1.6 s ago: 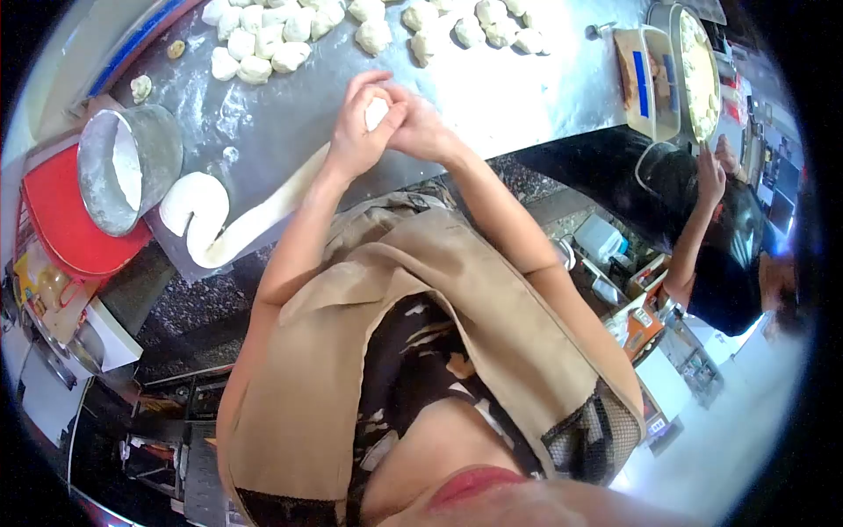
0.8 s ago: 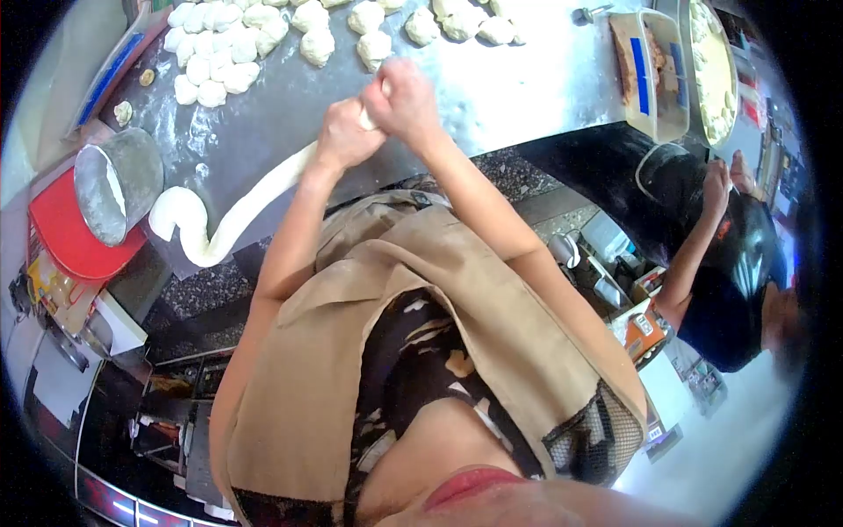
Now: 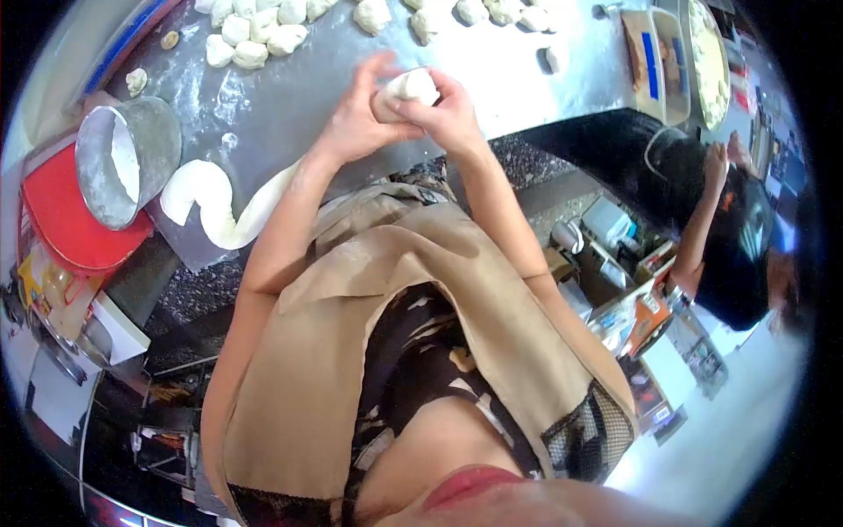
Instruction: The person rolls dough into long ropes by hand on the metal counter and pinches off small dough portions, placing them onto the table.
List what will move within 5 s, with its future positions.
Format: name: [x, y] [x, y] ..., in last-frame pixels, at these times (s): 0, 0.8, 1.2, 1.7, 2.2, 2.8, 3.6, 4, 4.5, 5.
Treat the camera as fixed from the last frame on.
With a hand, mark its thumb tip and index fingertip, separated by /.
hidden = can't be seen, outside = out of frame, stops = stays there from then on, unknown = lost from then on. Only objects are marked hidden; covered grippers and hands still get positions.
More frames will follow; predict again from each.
long white dough rope: [261, 208] [285, 195] [294, 179] [294, 179] [294, 179] [294, 179] [294, 179] [340, 142] [326, 143] [326, 143]
small dough portion: hidden [563, 53] [517, 48] [517, 48] [517, 48] [517, 48] [517, 48] [517, 48] hidden hidden
left hand: [419, 114]/[403, 81] [415, 60]/[401, 51] [187, 142]/[148, 144] [104, 211]/[85, 216] [108, 184]/[90, 202] [386, 66]/[381, 44] [373, 63]/[365, 53] [410, 62]/[405, 53] [441, 20]/outside [437, 4]/outside
right hand: [394, 106]/[397, 85] [554, 45]/[564, 42] [314, 26]/[306, 5] [151, 180]/[151, 173] outside outside outside [407, 5]/outside [455, 18]/outside [506, 10]/outside

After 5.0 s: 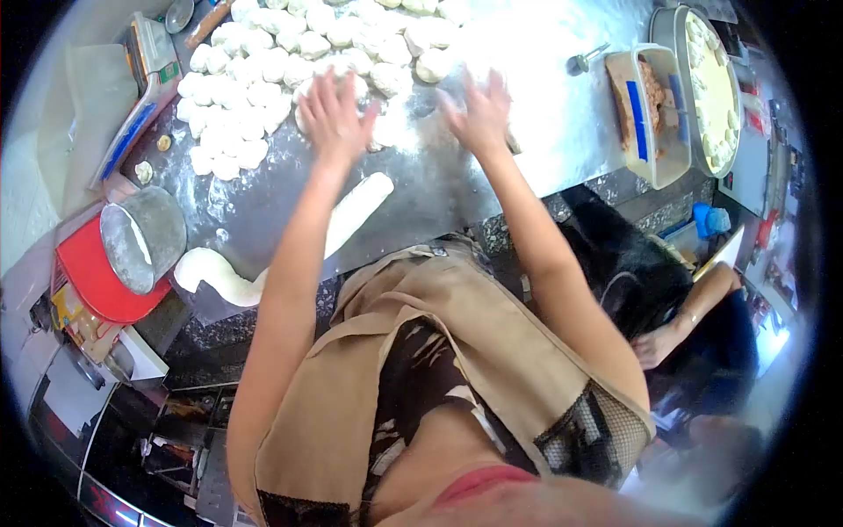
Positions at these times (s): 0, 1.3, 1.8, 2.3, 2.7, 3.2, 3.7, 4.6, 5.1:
long white dough rope: [263, 282] [321, 209] [264, 213] [264, 229] [273, 270] [257, 291] [255, 305] [308, 239] [365, 224]
left hand: [374, 108]/[362, 77] [403, 206]/[397, 176] [260, 229]/[245, 213] [260, 185]/[260, 182] [299, 257]/[284, 227] [278, 241]/[276, 226] [262, 308]/[265, 305] [206, 296]/[194, 284] [221, 287]/[213, 270]
right hand: [448, 99]/[470, 67] [501, 148]/[494, 118] [398, 171]/[406, 139] [329, 131]/[346, 126] [331, 243]/[333, 213] [311, 211]/[299, 213] [356, 194]/[343, 195] [447, 174]/[431, 168] [517, 160]/[499, 152]

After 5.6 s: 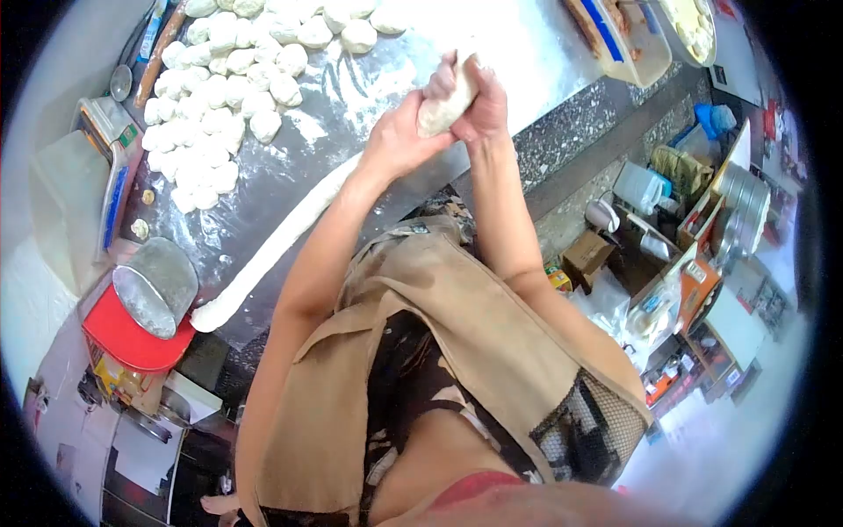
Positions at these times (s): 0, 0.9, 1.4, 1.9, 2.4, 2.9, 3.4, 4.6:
long white dough rope: [323, 198] [334, 193] [320, 204] [291, 227] [276, 246] [263, 262] [256, 269] [246, 280]
left hand: [450, 140]/[427, 100] [482, 115]/[466, 97] [457, 112]/[447, 103] [411, 112]/[403, 103] [412, 147]/[401, 132] [376, 171]/[364, 155] [377, 176]/[363, 159] [347, 190]/[335, 177]
right hand: [478, 52]/[445, 49] [468, 67]/[465, 53] [435, 86]/[448, 82] [400, 130]/[395, 94] [377, 138]/[384, 125] [364, 184]/[356, 142] [338, 172]/[344, 157] [301, 200]/[309, 182]

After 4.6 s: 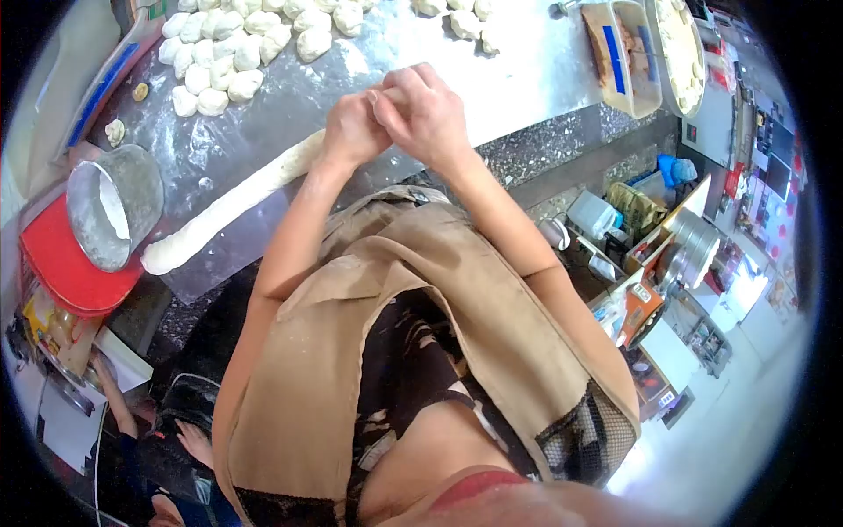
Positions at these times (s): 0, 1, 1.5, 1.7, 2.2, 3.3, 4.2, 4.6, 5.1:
long white dough rope: [261, 184] [241, 199] [234, 209] [231, 209] [245, 193] [233, 207] [241, 193] [234, 204] [238, 197]
left hand: [406, 116]/[394, 102] [375, 120]/[366, 105] [363, 113]/[346, 108] [355, 147]/[338, 124] [380, 136]/[369, 125] [355, 134]/[341, 129] [368, 138]/[357, 129] [348, 155]/[331, 131] [345, 136]/[337, 124]
right hand: [378, 102]/[393, 87] [347, 107]/[358, 95] [358, 125]/[354, 80] [325, 150]/[325, 120] [367, 69]/[378, 65] [361, 45]/[379, 28] [355, 64]/[367, 59] [316, 165]/[315, 129] [311, 118]/[321, 109]

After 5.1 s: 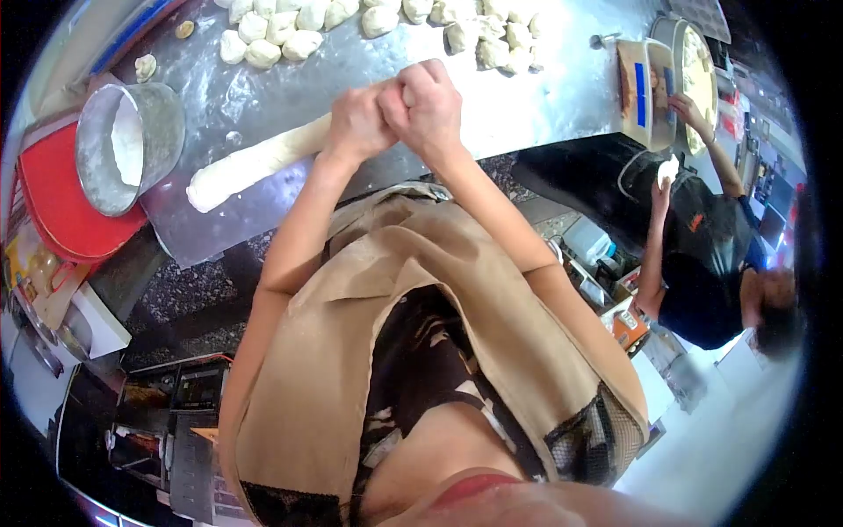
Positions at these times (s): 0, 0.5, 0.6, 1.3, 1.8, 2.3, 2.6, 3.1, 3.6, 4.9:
long white dough rope: [283, 150] [278, 158] [270, 167] [287, 155] [282, 159] [317, 149] [310, 148] [324, 132] [288, 147] [271, 149]
left hand: [408, 112]/[401, 99] [404, 133]/[389, 107] [394, 142]/[378, 108] [401, 112]/[387, 109] [404, 143]/[399, 107] [423, 130]/[410, 121] [410, 117]/[395, 109] [329, 147]/[318, 113] [278, 179]/[256, 144] [218, 200]/[203, 184]
right hand: [385, 85]/[396, 79] [365, 146]/[370, 103] [363, 134]/[367, 106] [439, 78]/[481, 43] [386, 126]/[394, 102] [486, 79]/[496, 82] [465, 93]/[493, 64] [331, 133]/[338, 93] [361, 112]/[379, 91] [357, 126]/[367, 93]

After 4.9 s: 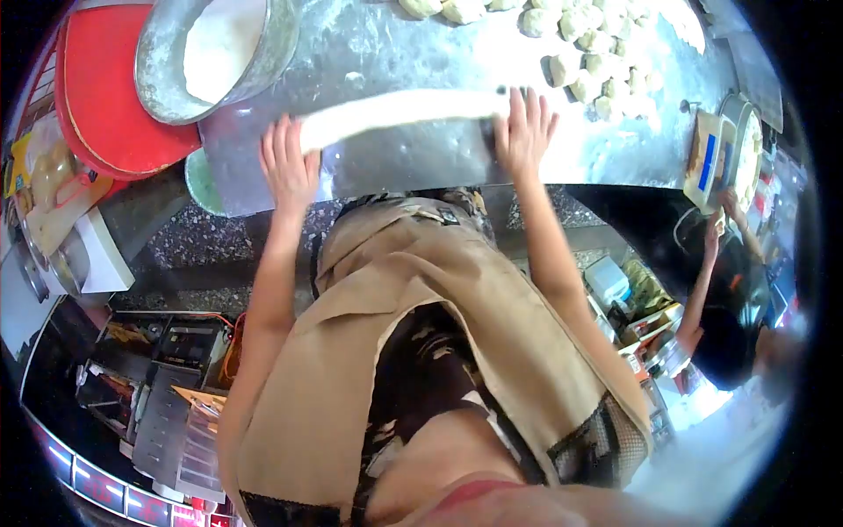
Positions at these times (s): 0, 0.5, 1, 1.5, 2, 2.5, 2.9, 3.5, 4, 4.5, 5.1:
long white dough rope: [402, 107] [396, 98] [389, 138] [400, 143] [409, 133] [423, 125] [426, 102] [420, 134] [422, 107] [409, 123] [426, 82]
left hand: [313, 145]/[301, 120] [273, 110]/[273, 115] [373, 147]/[359, 113] [332, 142]/[327, 112] [308, 136]/[300, 105] [279, 120]/[272, 93] [434, 98]/[416, 61] [374, 150]/[361, 108] [340, 120]/[321, 88] [373, 139]/[359, 102] [305, 111]/[286, 81]
right hand: [496, 116]/[515, 88] [514, 59]/[523, 45] [399, 144]/[405, 109] [445, 135]/[470, 99] [503, 111]/[526, 86] [545, 108]/[558, 89] [416, 80]/[423, 49] [468, 124]/[489, 90] [516, 93]/[533, 68] [405, 138]/[418, 93] [485, 56]/[501, 30]

